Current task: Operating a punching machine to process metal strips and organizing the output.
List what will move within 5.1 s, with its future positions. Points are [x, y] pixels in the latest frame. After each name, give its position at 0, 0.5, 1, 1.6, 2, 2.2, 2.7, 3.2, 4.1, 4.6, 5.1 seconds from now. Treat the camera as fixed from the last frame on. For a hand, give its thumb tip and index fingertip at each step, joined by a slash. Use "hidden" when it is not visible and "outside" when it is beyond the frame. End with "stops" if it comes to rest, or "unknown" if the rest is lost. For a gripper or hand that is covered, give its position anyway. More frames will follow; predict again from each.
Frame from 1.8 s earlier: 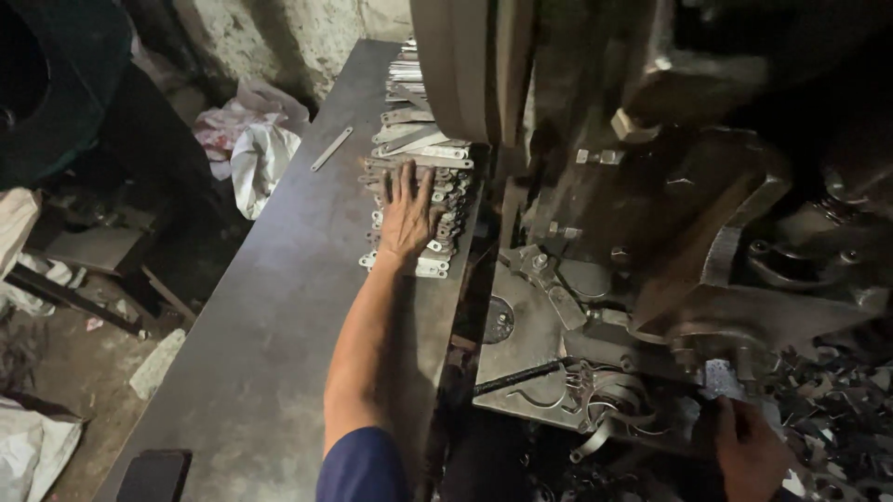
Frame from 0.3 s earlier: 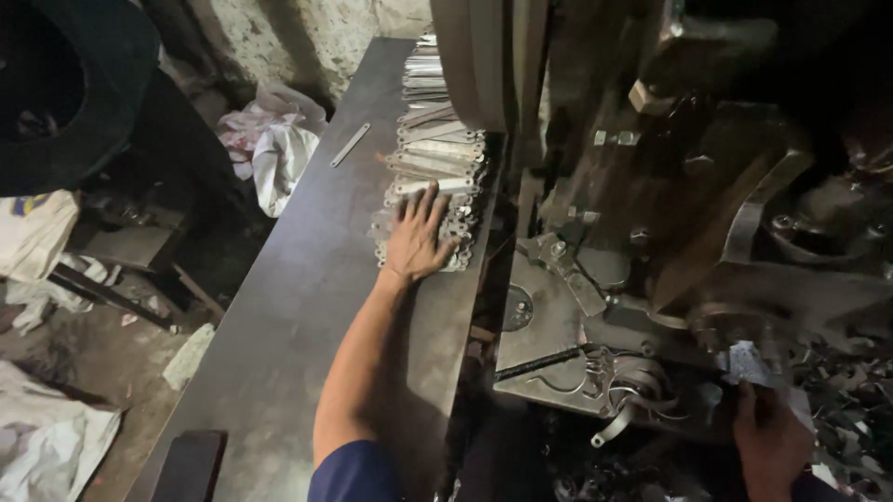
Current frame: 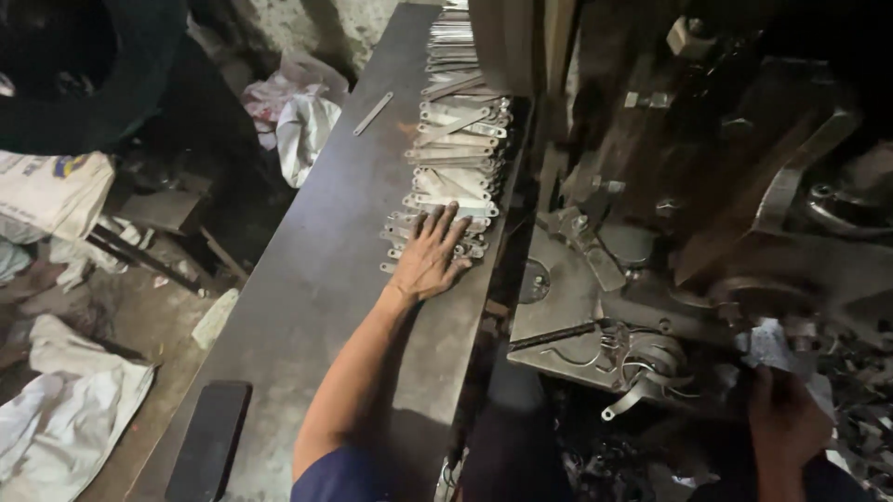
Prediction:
pile of flat metal strips: [437, 241] [438, 237] [438, 244] [435, 277] [440, 307] [441, 313] [442, 309] [442, 312] [436, 312] [441, 317] [442, 332]
left hand: [471, 259]/[464, 212] [474, 218]/[455, 165] [470, 235]/[457, 186] [472, 266]/[454, 227] [476, 301]/[454, 257] [474, 305]/[455, 261] [476, 300]/[460, 260] [476, 297]/[458, 260] [474, 298]/[457, 263] [474, 299]/[458, 264] [471, 325]/[459, 286]
right hand: [764, 370]/[775, 379] [760, 376]/[770, 388] [762, 373]/[773, 378] [759, 382]/[768, 392] [760, 393]/[767, 394] [759, 400]/[768, 402] outside outside outside outside outside

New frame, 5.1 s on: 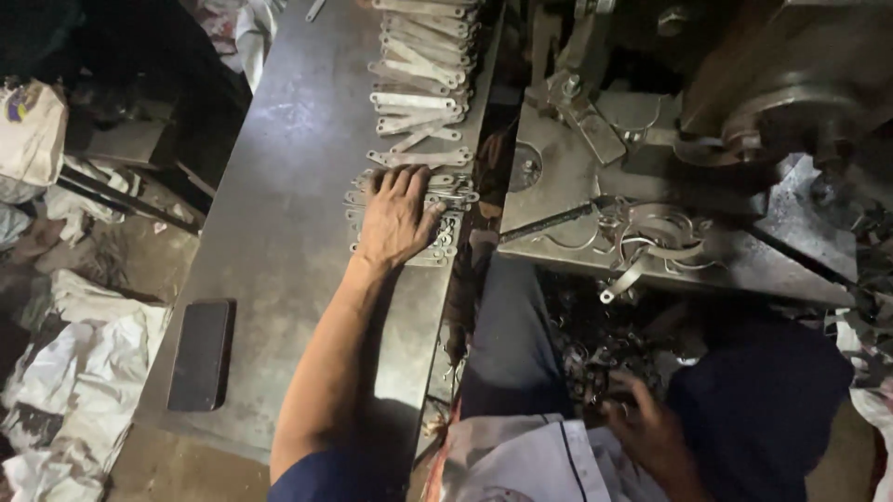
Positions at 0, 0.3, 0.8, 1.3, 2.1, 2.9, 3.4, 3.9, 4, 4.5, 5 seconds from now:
pile of flat metal strips: [412, 216] [402, 245] [411, 249] [410, 234] [405, 242] stops
small bunch of curved metal clamps: hidden hidden hidden hidden hidden [644, 219] [667, 264] [655, 287] [654, 284] [650, 275] hidden
pile of curved metal clamps: [650, 237] [650, 237] [650, 237] [650, 237] [650, 237] [650, 237] [650, 237] [650, 237] [650, 237] [650, 237] [611, 229]
left hand: [443, 206]/[425, 167] [432, 256]/[414, 208] [441, 266]/[422, 211] [439, 281]/[426, 229] stops
right hand: [604, 411]/[613, 380] [600, 427]/[606, 384] [596, 411]/[593, 374] [596, 404]/[594, 375] [603, 220]/[641, 193] [637, 227]/[638, 213] [680, 267]/[689, 257] [676, 278]/[697, 268] [675, 276]/[695, 265] [664, 271]/[683, 263] [582, 225]/[618, 179]

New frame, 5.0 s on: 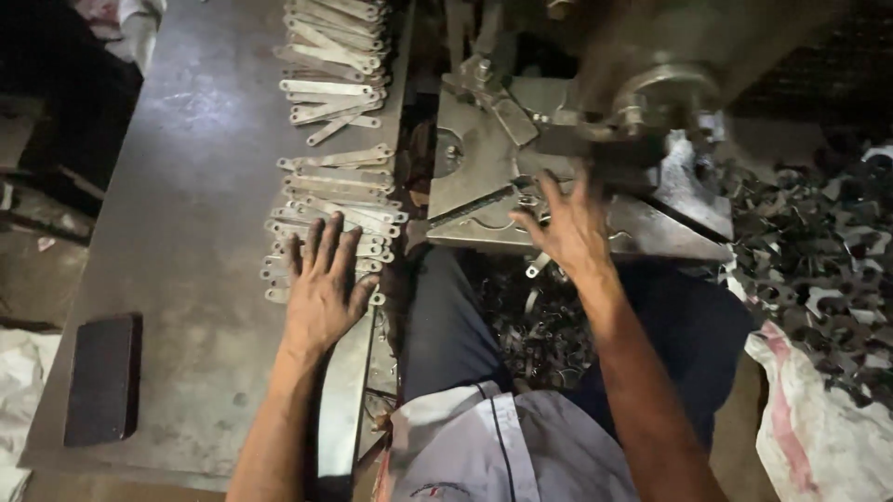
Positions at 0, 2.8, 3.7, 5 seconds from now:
left hand: [373, 274]/[351, 223] [397, 265]/[376, 219] [306, 282]/[302, 270] [530, 164]/[537, 146]
right hand: [514, 211]/[544, 164] [526, 259]/[522, 237] [537, 347]/[540, 322] [652, 174]/[670, 168]

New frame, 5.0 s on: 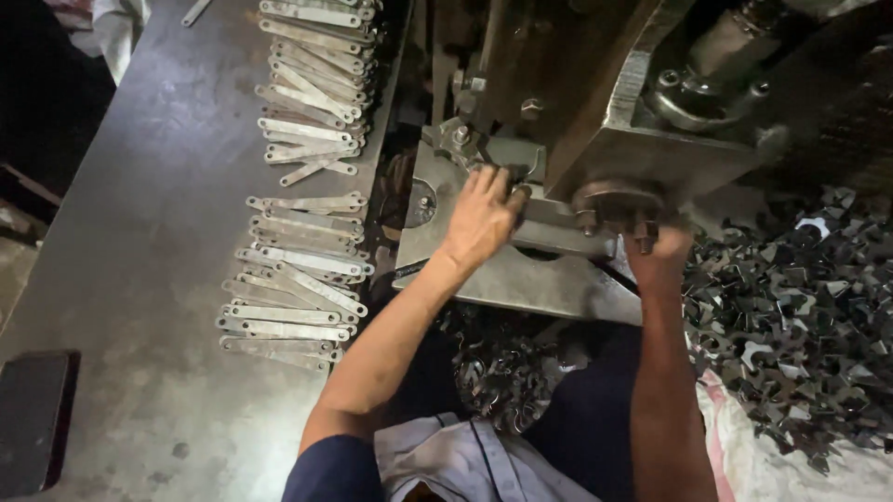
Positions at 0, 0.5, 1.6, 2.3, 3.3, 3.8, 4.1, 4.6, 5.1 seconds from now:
flat metal strip with end holes: hidden hidden [295, 327] [544, 212] hidden hidden hidden hidden hidden
flat metal strip with end holes: hidden hidden hidden hidden hidden [311, 336] [308, 319] [301, 334] [497, 266]
left hand: [514, 208]/[522, 191] [518, 209]/[522, 187] [226, 306]/[230, 291] [511, 187]/[511, 182] [376, 289]/[382, 265] [268, 337]/[269, 319] [260, 330]/[264, 311] [236, 322]/[248, 306] [454, 235]/[458, 220]
right hand: [627, 224]/[643, 220] [623, 217]/[667, 221] [613, 300]/[616, 298] [588, 238]/[569, 240] [636, 283]/[647, 271] [617, 303]/[622, 297] [614, 305]/[616, 297] [608, 303]/[609, 292] [534, 243]/[554, 223]

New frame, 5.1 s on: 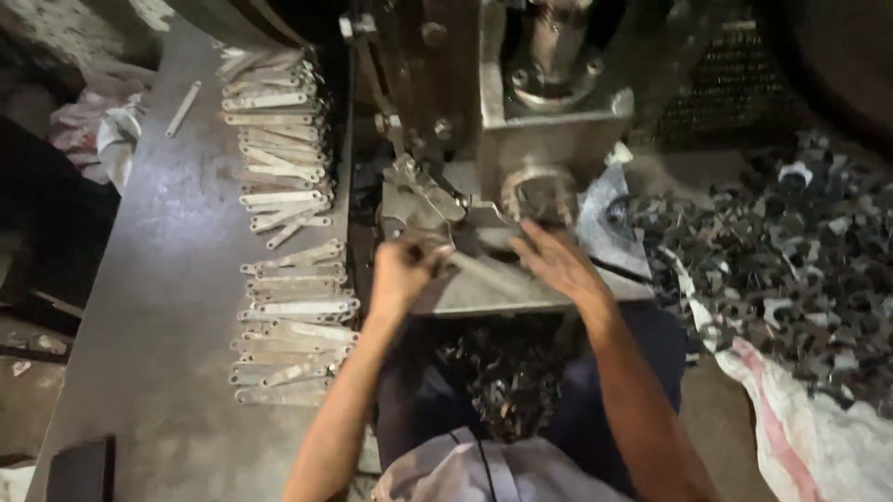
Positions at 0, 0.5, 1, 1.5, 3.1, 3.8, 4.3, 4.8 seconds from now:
flat metal strip with end holes: [481, 271] [531, 218] hidden hidden hidden hidden hidden hidden
flat metal strip with end holes: hidden hidden hidden hidden [294, 367] [486, 271] [539, 193] hidden
left hand: [435, 250]/[436, 236] [476, 230]/[478, 208] [453, 206]/[455, 183] [350, 303]/[354, 282] [248, 387]/[248, 380] [461, 241]/[461, 237] [479, 189]/[484, 180] [485, 211]/[479, 199]
right hand: [516, 244]/[530, 222] [579, 225]/[586, 217] [531, 200]/[553, 190] [674, 271]/[668, 271] [492, 258]/[490, 245] [528, 250]/[538, 214] [582, 204]/[579, 197] [632, 206]/[639, 193]

